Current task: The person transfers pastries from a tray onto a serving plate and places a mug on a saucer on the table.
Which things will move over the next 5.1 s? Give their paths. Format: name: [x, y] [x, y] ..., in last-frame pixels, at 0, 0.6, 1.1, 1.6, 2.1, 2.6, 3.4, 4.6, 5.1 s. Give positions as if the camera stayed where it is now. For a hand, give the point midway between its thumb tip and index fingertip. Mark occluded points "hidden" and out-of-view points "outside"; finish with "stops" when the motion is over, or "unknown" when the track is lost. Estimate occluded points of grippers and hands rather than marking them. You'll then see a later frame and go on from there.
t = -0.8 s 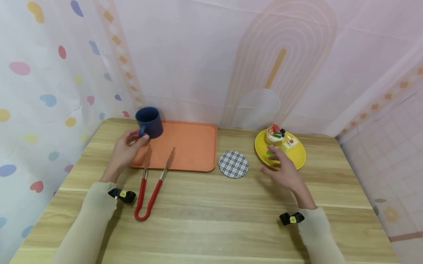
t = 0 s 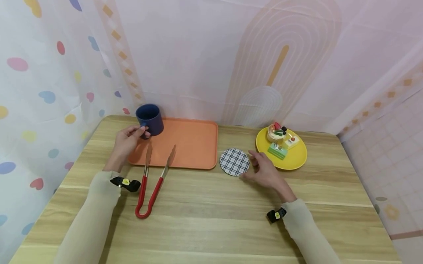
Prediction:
dark blue mug: [150, 120] [150, 119] [150, 120] [154, 121] [152, 120] [151, 118] [158, 117] [175, 120] [183, 123]
left hand: [137, 128] [137, 129] [137, 129] [139, 129] [137, 128] [136, 127] [142, 127] [158, 132] [165, 135]

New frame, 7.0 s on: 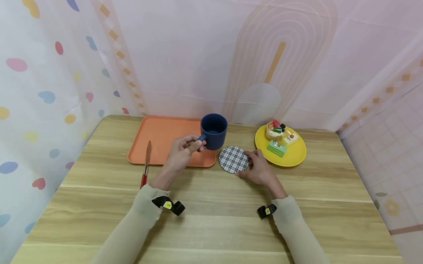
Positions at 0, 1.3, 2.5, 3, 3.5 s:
dark blue mug: [213, 131] [233, 143] [237, 150] stops
left hand: [194, 142] [213, 152] [218, 159] [218, 158] [204, 149]

